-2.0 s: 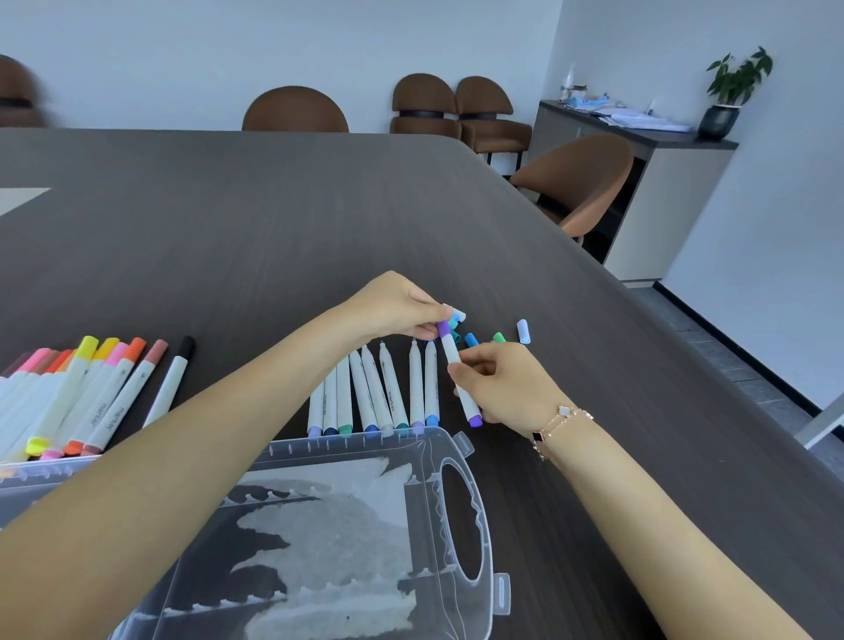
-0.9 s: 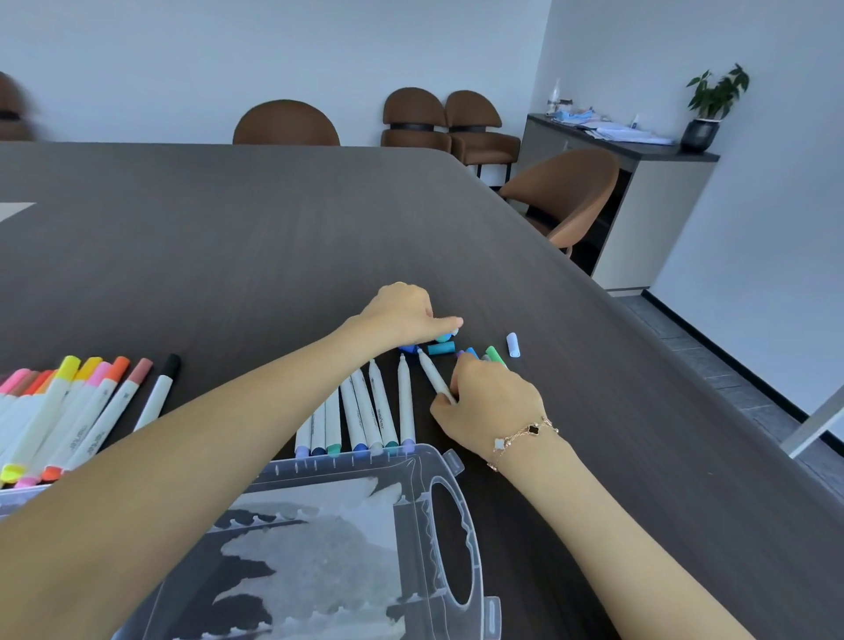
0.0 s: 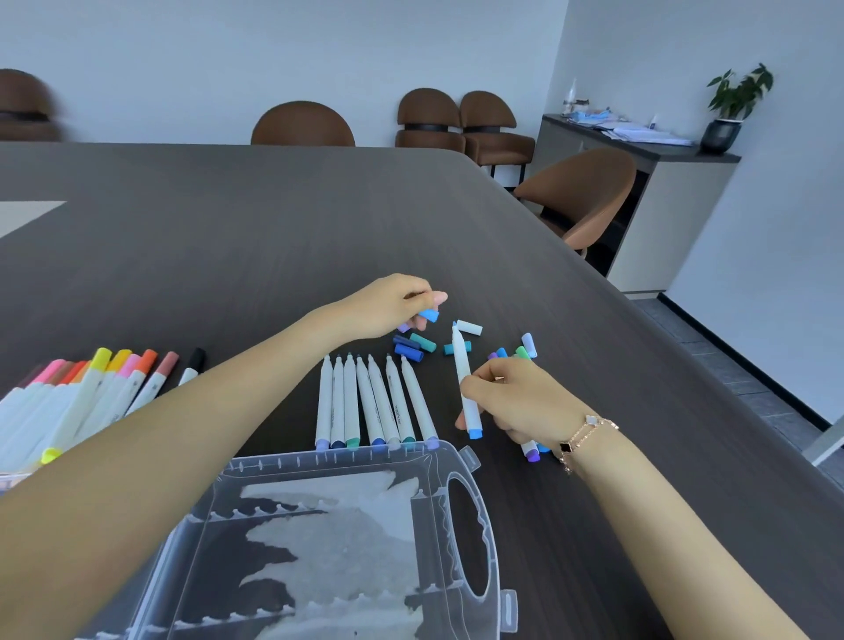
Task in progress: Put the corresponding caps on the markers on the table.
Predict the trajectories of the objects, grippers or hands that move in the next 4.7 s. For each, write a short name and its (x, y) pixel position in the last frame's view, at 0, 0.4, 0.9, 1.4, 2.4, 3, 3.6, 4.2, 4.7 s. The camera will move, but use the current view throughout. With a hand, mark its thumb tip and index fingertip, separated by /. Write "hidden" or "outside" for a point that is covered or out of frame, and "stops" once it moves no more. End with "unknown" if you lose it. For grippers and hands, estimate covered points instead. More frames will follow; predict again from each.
sky blue marker: (466, 383) (453, 388) (464, 378) (471, 371) hidden hidden (517, 453) stops
sky blue cap: (429, 314) (423, 326) (447, 327) (457, 338) hidden hidden (471, 365) hidden hidden
lavender marker: (418, 402) (418, 402) (418, 402) (418, 402) (423, 392) (446, 377) (461, 398) (452, 382) (453, 380)
lavender cap: (404, 327) hidden hidden hidden (410, 321) (409, 324) (408, 326) (419, 327) (424, 319)
left hand: (445, 292)/(433, 317) (436, 297)/(423, 325) (452, 297)/(454, 319) (460, 309)/(455, 332) (409, 313)/(406, 310) (413, 326)/(414, 321) (412, 327)/(410, 323) (421, 308)/(422, 317) (426, 296)/(421, 317)
right hand: (462, 381)/(466, 401) (451, 388)/(453, 398) (455, 373)/(454, 388) (469, 367)/(478, 388) (420, 387)/(428, 383) (447, 375)/(466, 386) (456, 381)/(468, 399) (455, 377)/(463, 395) (455, 377)/(461, 389)

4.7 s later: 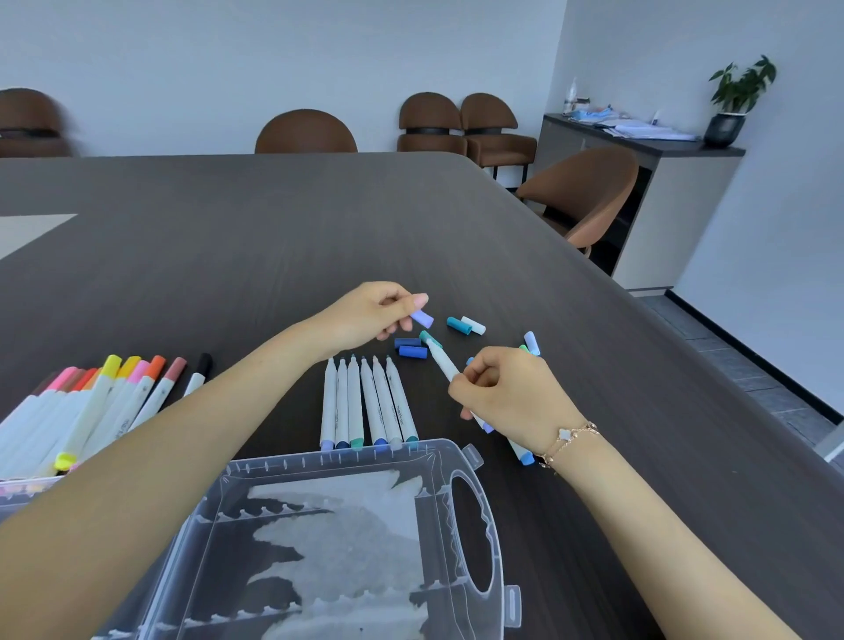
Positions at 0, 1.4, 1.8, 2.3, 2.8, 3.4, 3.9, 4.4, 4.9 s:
lavender marker: (454, 379) hidden hidden hidden (488, 446) stops
teal marker: (401, 401) (401, 401) (435, 387) (448, 379) (438, 383) (441, 377) (431, 387) (454, 393) (478, 400)
teal cap: (459, 325) (459, 325) (459, 325) (453, 322) (391, 327) (413, 330) (407, 362) (428, 360) (445, 359)
pale grey marker: (386, 402) (386, 402) (386, 402) (386, 402) (386, 402) (386, 402) (386, 402) (420, 379) (433, 355)
pale grey cap: (473, 325) (473, 325) (473, 325) (473, 325) (473, 325) (473, 325) (473, 325) (477, 321) (432, 297)
left hand: (426, 297)/(422, 317) (394, 319)/(399, 317) (434, 328)/(437, 316) (448, 327)/(447, 325) (397, 306)/(415, 324) (423, 306)/(435, 328) (394, 305)/(408, 311) (475, 308)/(489, 298) (439, 283)/(438, 288)
right hand: (455, 376)/(462, 387) (415, 384)/(436, 375) (428, 392)/(447, 385) (447, 383)/(459, 389) (441, 379)/(434, 391) (434, 361)/(433, 383) (429, 383)/(445, 368) (422, 382)/(432, 367) (442, 372)/(435, 366)

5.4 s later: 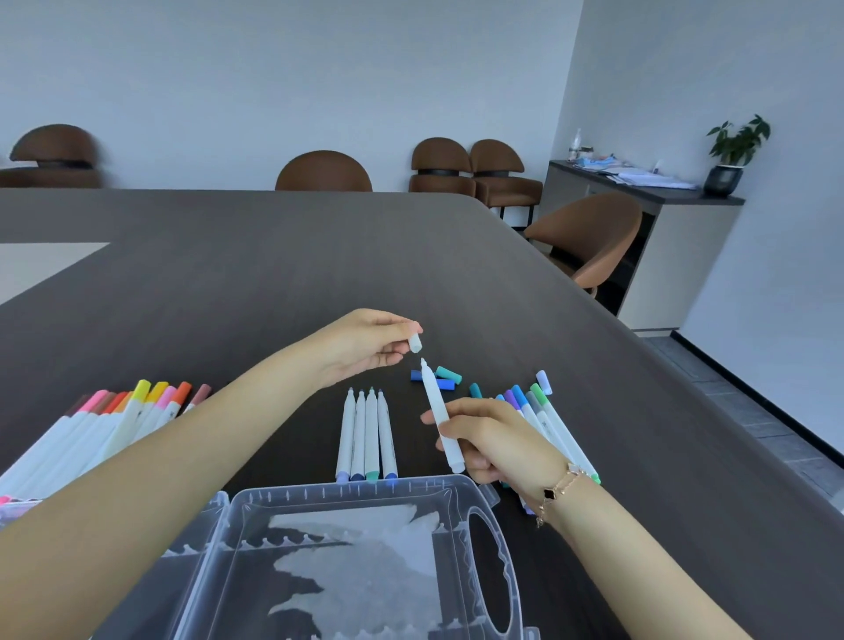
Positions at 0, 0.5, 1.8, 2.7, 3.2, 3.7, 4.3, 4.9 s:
pale grey marker: (442, 416) (447, 416) (462, 435) stops
pale grey cap: (414, 342) (431, 371) (442, 392) stops
royal blue marker: (386, 435) (386, 435) (386, 435) (410, 431) (401, 406) (403, 404) (395, 403) (410, 401)
royal blue cap: (446, 384) (446, 384) (446, 384) (445, 371) (443, 368) (438, 362) (440, 360) (429, 379)
left hand: (419, 329)/(426, 333) (435, 352)/(439, 354) (358, 403)/(336, 426) (417, 410)/(388, 424) (413, 403)/(392, 415) (415, 401)/(395, 415) (407, 395)/(391, 411) (423, 394)/(400, 416)
right hand: (443, 425)/(422, 419) (439, 408)/(428, 421) (486, 383)/(481, 384) (455, 370)/(453, 366) (454, 362)/(434, 367) (448, 349)/(431, 357) (436, 339)/(433, 354) (422, 347)/(424, 382)

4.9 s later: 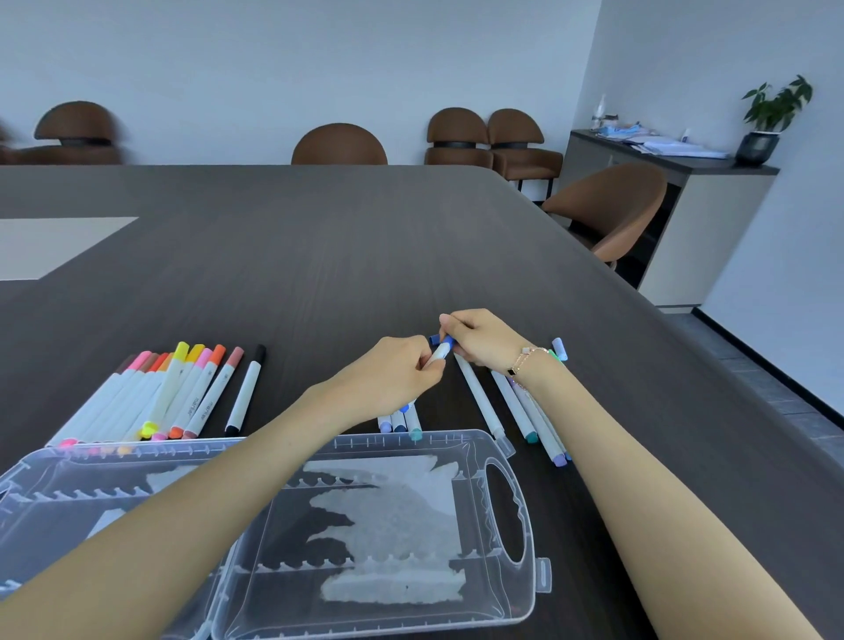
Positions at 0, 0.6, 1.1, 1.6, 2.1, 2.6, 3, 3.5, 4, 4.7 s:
royal blue marker: (430, 363) (447, 394) stops
periwinkle marker: (384, 424) (379, 393) (384, 390) (379, 381) (397, 366) (397, 370) (403, 369) (399, 368) (371, 387) (365, 418)
periwinkle cap: (559, 348) (559, 348) (559, 348) (503, 339) (439, 328) (436, 321) (431, 332) (423, 334) (379, 350) hidden
navy marker: (398, 421) (398, 421) (398, 421) (398, 421) (398, 421) (398, 421) (398, 421) (398, 421) (398, 421) (390, 369)
left hand: (442, 356)/(421, 376) (377, 364)/(356, 382) (386, 379)/(361, 386) (389, 373)/(359, 380) (411, 361)/(390, 369) (413, 361)/(390, 379) (417, 359)/(389, 381) (422, 342)/(398, 376) (399, 351)/(360, 376) (408, 360)/(381, 372)
right hand: (441, 313)/(444, 346) (438, 323)/(447, 337) (529, 313)/(523, 312) (549, 339)/(556, 332) (437, 308)/(433, 329) (437, 298)/(427, 320) (426, 305)/(425, 332) (420, 308)/(415, 335) (469, 323)/(449, 311) (443, 325)/(441, 323)

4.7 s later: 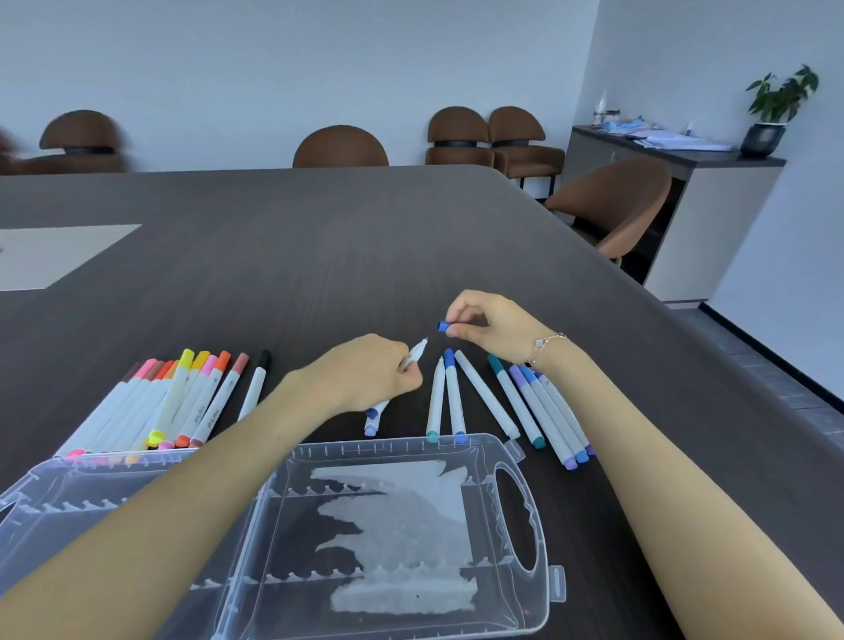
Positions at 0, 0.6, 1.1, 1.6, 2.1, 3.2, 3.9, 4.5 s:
navy marker: (398, 375) (390, 373) (392, 375) (398, 385) (403, 391) (386, 401) stops
navy cap: (444, 326) (440, 326) (440, 330) (426, 338) (417, 355) hidden hidden hidden
mint green marker: (437, 400) (437, 400) (437, 400) (437, 400) (437, 400) (436, 367) (437, 372) (436, 396)
mint green cap: hidden hidden hidden hidden (477, 332) (467, 320) (453, 331) (439, 356)
left hand: (414, 363)/(388, 376) (403, 362)/(381, 373) (406, 363)/(384, 375) (421, 352)/(394, 377) (422, 362)/(389, 382) (448, 352)/(423, 371) (454, 351)/(430, 378) (451, 359)/(422, 378)
right hand: (449, 327)/(447, 324) (449, 310)/(433, 320) (448, 309)/(430, 326) (420, 316)/(419, 330) (487, 310)/(475, 312) (472, 298)/(457, 318) (451, 306)/(448, 336) (442, 331)/(433, 338)

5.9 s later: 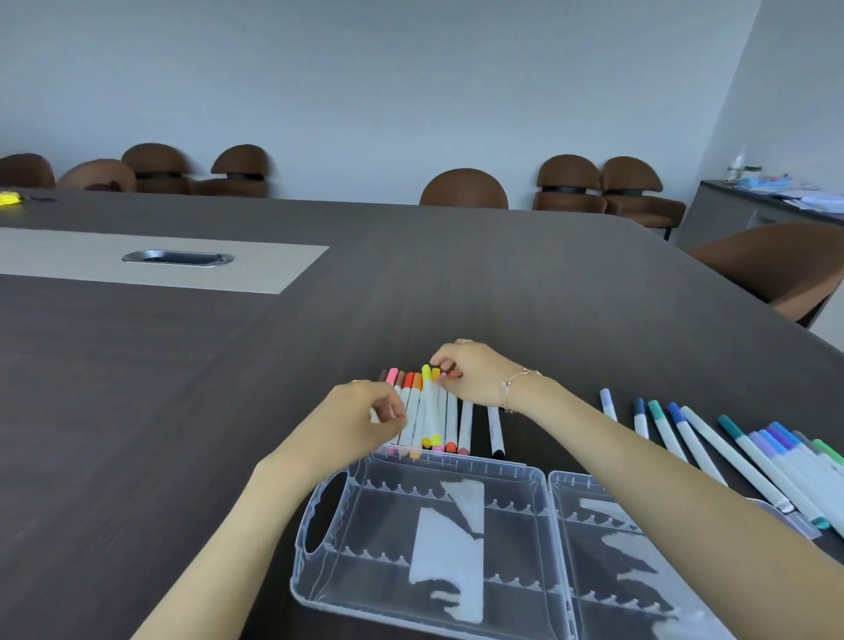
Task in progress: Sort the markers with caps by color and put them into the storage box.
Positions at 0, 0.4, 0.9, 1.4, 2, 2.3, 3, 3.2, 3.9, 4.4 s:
lemon yellow marker: (431, 405) (431, 400) (430, 406) (353, 497) (347, 529) (351, 526) stops
golden yellow marker: (437, 391) (437, 391) (437, 391) (437, 391) (437, 391) (437, 391) (437, 391) (434, 403) (380, 490) (369, 517)
left hand: (401, 418)/(404, 419) (465, 444)/(454, 414) (441, 438)/(443, 413) (340, 569)/(362, 513) (330, 583)/(353, 529) (337, 572)/(344, 547) (426, 436)/(436, 429) (432, 431)/(437, 420) (362, 564)/(377, 511) (359, 590)/(365, 547)
right hand: (437, 374)/(429, 362) (419, 367)/(420, 359) (421, 375)/(431, 384) (343, 449)/(392, 456) (344, 475)/(369, 458) (346, 477)/(371, 452) (447, 372)/(443, 365) (439, 372)/(434, 361) (387, 445)/(426, 451) (365, 468)/(382, 454)

